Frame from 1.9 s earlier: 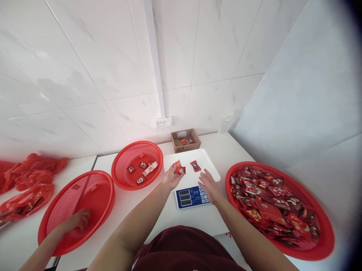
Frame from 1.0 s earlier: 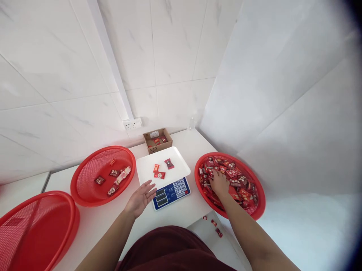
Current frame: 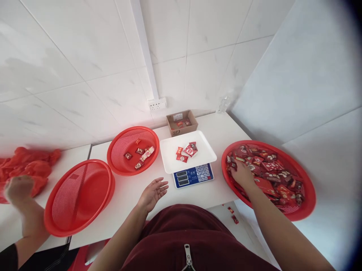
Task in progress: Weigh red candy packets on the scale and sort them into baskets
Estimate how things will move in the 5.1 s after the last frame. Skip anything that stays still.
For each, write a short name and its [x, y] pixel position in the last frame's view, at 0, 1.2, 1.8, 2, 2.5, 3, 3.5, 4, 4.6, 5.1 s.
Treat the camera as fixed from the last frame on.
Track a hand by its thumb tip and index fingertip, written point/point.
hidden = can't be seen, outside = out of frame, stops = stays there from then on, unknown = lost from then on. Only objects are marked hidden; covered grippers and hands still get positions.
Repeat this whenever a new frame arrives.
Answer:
red plastic basket: [134, 151] [134, 151] [134, 151] [134, 151] [134, 151] [134, 150] [135, 166] [116, 208] [75, 212] [75, 212]
red plastic basket: [80, 197] [80, 197] [80, 197] [80, 197] [80, 197] [80, 197] [68, 202] [101, 153] [133, 157] [132, 157]
left hand: [162, 181]/[162, 179] [165, 182]/[165, 179] [161, 184]/[161, 182] [162, 185]/[162, 182] [160, 185]/[161, 184] [129, 164]/[112, 161] [113, 171]/[102, 170] [100, 178]/[110, 168] [113, 172]/[121, 162] [155, 176]/[160, 167]
right hand: [231, 167]/[232, 159] [235, 161]/[237, 163] [194, 147]/[195, 146] [192, 144]/[191, 142] [220, 164]/[220, 160] [221, 171]/[223, 163] [221, 172]/[223, 162] [221, 172]/[223, 163] [221, 172]/[223, 163] [192, 154]/[192, 147]

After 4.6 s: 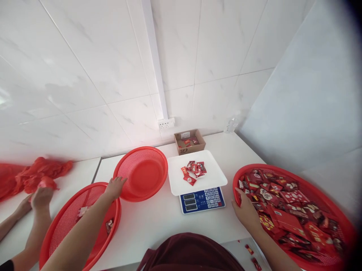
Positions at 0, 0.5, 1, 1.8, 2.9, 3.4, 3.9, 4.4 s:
small red candy packet: [191, 181] [191, 181] [191, 181] [182, 183] hidden [147, 169] stops
orange-red candy packet: [184, 172] [184, 172] [184, 172] [184, 172] [184, 172] [186, 173] [185, 182] [181, 188]
red and white candy packet: [198, 171] [199, 171] [202, 170] [135, 175] stops
left hand: [119, 189]/[129, 178] [161, 197]/[167, 187] [179, 192]/[178, 183] [178, 188]/[179, 189] [156, 174]/[158, 174] [169, 182]/[170, 183] [187, 180]/[186, 177] [179, 179]/[186, 184]
right hand: [233, 199]/[236, 189] [200, 176]/[201, 168] [208, 174]/[207, 173] [184, 186]/[183, 183] [192, 171]/[192, 162] [186, 173]/[185, 171] [185, 180]/[184, 183] [182, 185]/[179, 176]

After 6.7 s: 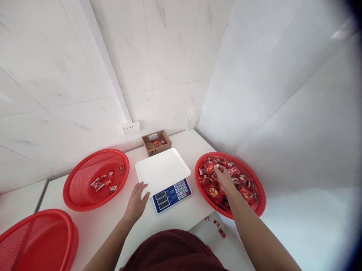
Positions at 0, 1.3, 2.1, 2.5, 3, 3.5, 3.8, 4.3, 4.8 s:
red candy bar with white label: hidden hidden hidden [207, 174] [222, 169] [179, 166] hidden hidden hidden
left hand: [147, 192]/[147, 186] [139, 208]/[140, 201] [176, 191]/[172, 191] [183, 187]/[177, 188] [179, 191]/[175, 190] [149, 208]/[149, 205] [142, 211]/[143, 207] [148, 209]/[149, 206] [150, 209]/[151, 207]
right hand: [214, 165]/[215, 169] [188, 165]/[188, 161] [204, 177]/[206, 169] [207, 176]/[206, 169] [219, 169]/[220, 167] [179, 165]/[180, 164] unknown

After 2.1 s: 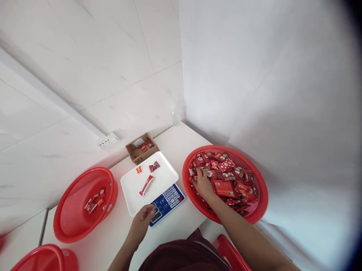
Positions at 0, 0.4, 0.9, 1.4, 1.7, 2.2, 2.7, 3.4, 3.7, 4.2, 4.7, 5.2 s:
red candy bar with white label: hidden [197, 176] [210, 169] [162, 175] hidden hidden hidden hidden hidden hidden hidden hidden
left hand: [156, 210]/[156, 207] [163, 203]/[160, 203] [158, 209]/[158, 206] [129, 234]/[133, 228] [123, 239]/[127, 231] [130, 234]/[134, 227] [132, 234]/[137, 227] [130, 222]/[132, 212] [146, 187]/[140, 175] [158, 186]/[156, 174] [141, 211]/[140, 199] [119, 235]/[120, 225]
right hand: [194, 180]/[196, 169] [197, 178]/[195, 170] [206, 170]/[208, 166] [160, 175]/[163, 173] unknown

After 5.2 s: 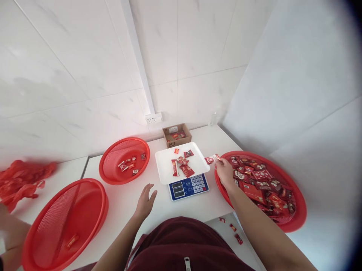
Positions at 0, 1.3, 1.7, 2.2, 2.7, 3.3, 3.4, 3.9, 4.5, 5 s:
red plastic basket: [66, 226] [55, 218] [80, 177] [111, 162] [111, 162] [128, 165] [130, 166] stops
red plastic basket: [124, 160] [130, 184] [114, 221] [94, 223] [68, 226] [65, 213] stops
long red candy stick: [175, 167] [175, 167] [175, 167] [175, 167] [175, 167] [175, 167] [175, 167] [164, 162] [132, 172] [132, 172]
flat red candy packet: [188, 170] [188, 170] [188, 170] [188, 170] [188, 170] [188, 170] [188, 170] [188, 170] [185, 168] [160, 164]
red and white candy packet: [212, 159] [189, 162] stops
left hand: [154, 191]/[154, 185] [108, 187]/[93, 177] [99, 192]/[103, 180] unknown
right hand: [216, 159]/[215, 159] [215, 187]/[216, 177] [215, 187]/[216, 177] [214, 187]/[216, 177] [214, 187]/[216, 177] [214, 187]/[216, 178] [214, 187]/[217, 178] [214, 186]/[214, 177] [187, 174]/[184, 168] [169, 163]/[166, 159]

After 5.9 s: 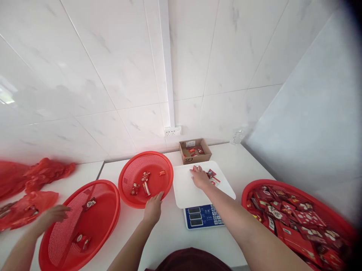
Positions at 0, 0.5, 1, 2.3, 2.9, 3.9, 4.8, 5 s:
small orange candy: [193, 169] [166, 177] hidden hidden hidden hidden hidden hidden
dark red candy packet: [210, 174] [210, 174] [209, 181] [195, 217] hidden hidden hidden hidden
red and white candy packet: [214, 181] [214, 181] [211, 186] [197, 223] hidden hidden hidden hidden
handful of red candy packets: hidden hidden hidden hidden hidden [328, 237] [209, 185] [205, 182]
left hand: [159, 201]/[163, 192] [160, 196]/[163, 188] [160, 197]/[162, 188] [200, 220]/[199, 219] [158, 186]/[163, 183] [179, 203]/[181, 199] [177, 208]/[178, 206] [170, 210]/[171, 208]
right hand: [193, 176]/[189, 172] [183, 173]/[182, 163] [208, 182]/[206, 177] [196, 214]/[190, 207] [274, 225]/[275, 214] [306, 226]/[314, 223] [209, 181]/[209, 182] [211, 178]/[208, 183]

